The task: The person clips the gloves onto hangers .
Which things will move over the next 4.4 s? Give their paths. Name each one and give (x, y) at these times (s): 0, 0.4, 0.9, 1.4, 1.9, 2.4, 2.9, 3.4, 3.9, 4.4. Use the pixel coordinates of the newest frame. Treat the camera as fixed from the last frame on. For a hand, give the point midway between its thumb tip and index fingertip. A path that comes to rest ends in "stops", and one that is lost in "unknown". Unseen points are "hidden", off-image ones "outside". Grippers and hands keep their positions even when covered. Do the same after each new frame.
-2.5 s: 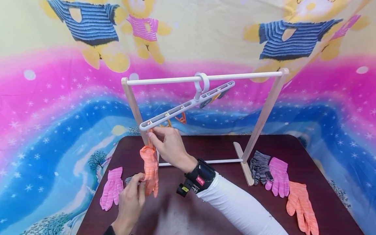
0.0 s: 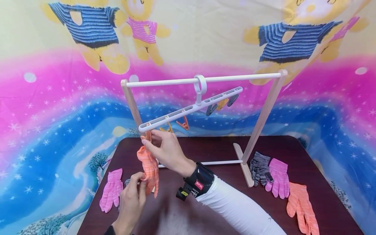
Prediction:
orange knit glove: (150, 169) (150, 167) (152, 167) (153, 165) (155, 164) (159, 162) (162, 162) (163, 156) stops
left hand: (146, 177) (146, 178) (147, 174) (148, 172) (148, 171) (150, 173) (151, 174) (153, 175) (155, 177) (158, 178)
right hand: (143, 141) (144, 141) (146, 142) (147, 142) (149, 143) (151, 143) (153, 139) (158, 141) (165, 146) (174, 149)

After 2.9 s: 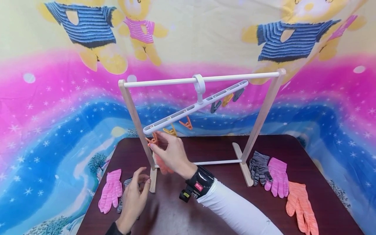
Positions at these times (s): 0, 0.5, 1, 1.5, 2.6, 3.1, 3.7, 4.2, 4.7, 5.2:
orange knit glove: (160, 163) (162, 154) stops
left hand: (149, 174) (151, 176) (153, 177) (157, 179) (164, 182) (168, 183) (174, 186) (180, 190) (186, 190) (190, 192)
right hand: (152, 140) (157, 141) (164, 146) (172, 149) (182, 162) (185, 168) (191, 170) unknown

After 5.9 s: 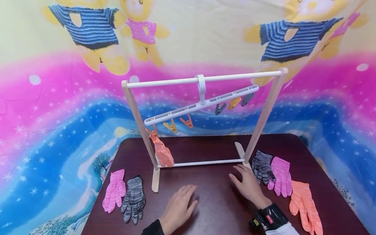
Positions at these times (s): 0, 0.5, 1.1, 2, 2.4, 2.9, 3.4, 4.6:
left hand: (199, 194) (206, 202) (215, 203) (227, 209) (229, 210) (232, 209) (233, 208) (233, 198)
right hand: (234, 170) (246, 171) (257, 169) (261, 165) (260, 167) (260, 169) (263, 165) (269, 164)

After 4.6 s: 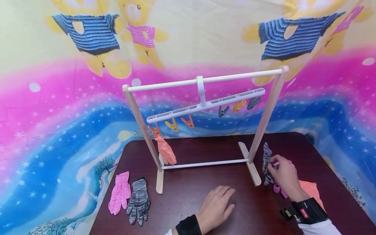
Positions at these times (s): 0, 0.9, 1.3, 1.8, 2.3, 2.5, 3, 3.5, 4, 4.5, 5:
gray striped knit glove: (267, 164) (265, 165) (260, 166) (252, 168) (241, 169) (237, 171) (231, 170) (223, 169) (216, 168) (209, 165) (203, 163)
right hand: (273, 164) (271, 166) (266, 167) (257, 170) (246, 171) (243, 172) (236, 172) (227, 170) (220, 168) (214, 166) (208, 164)

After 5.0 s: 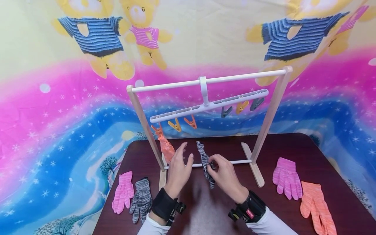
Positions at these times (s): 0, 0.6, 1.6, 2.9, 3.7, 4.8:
gray striped knit glove: (206, 164) (196, 161) (193, 157) (191, 153) (190, 151) (189, 148)
left hand: (191, 148) (184, 142) (175, 127) (180, 123) stops
right hand: (210, 165) (200, 162) (197, 160) (197, 156) (197, 155) (195, 152)

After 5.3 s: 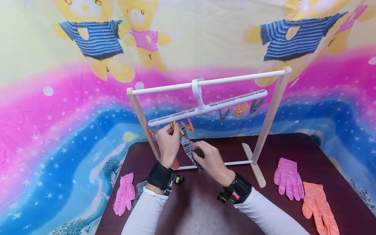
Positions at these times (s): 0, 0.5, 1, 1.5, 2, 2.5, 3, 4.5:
gray striped knit glove: (189, 148) (189, 148) (187, 148) (186, 148) (186, 148) (186, 148) (181, 146) (181, 146)
left hand: (181, 126) (180, 125) (180, 127) (179, 128) (178, 129) (179, 136) (178, 139) (179, 157)
right hand: (194, 152) (193, 151) (193, 152) (192, 152) (192, 153) (192, 154) (192, 157) (203, 170)

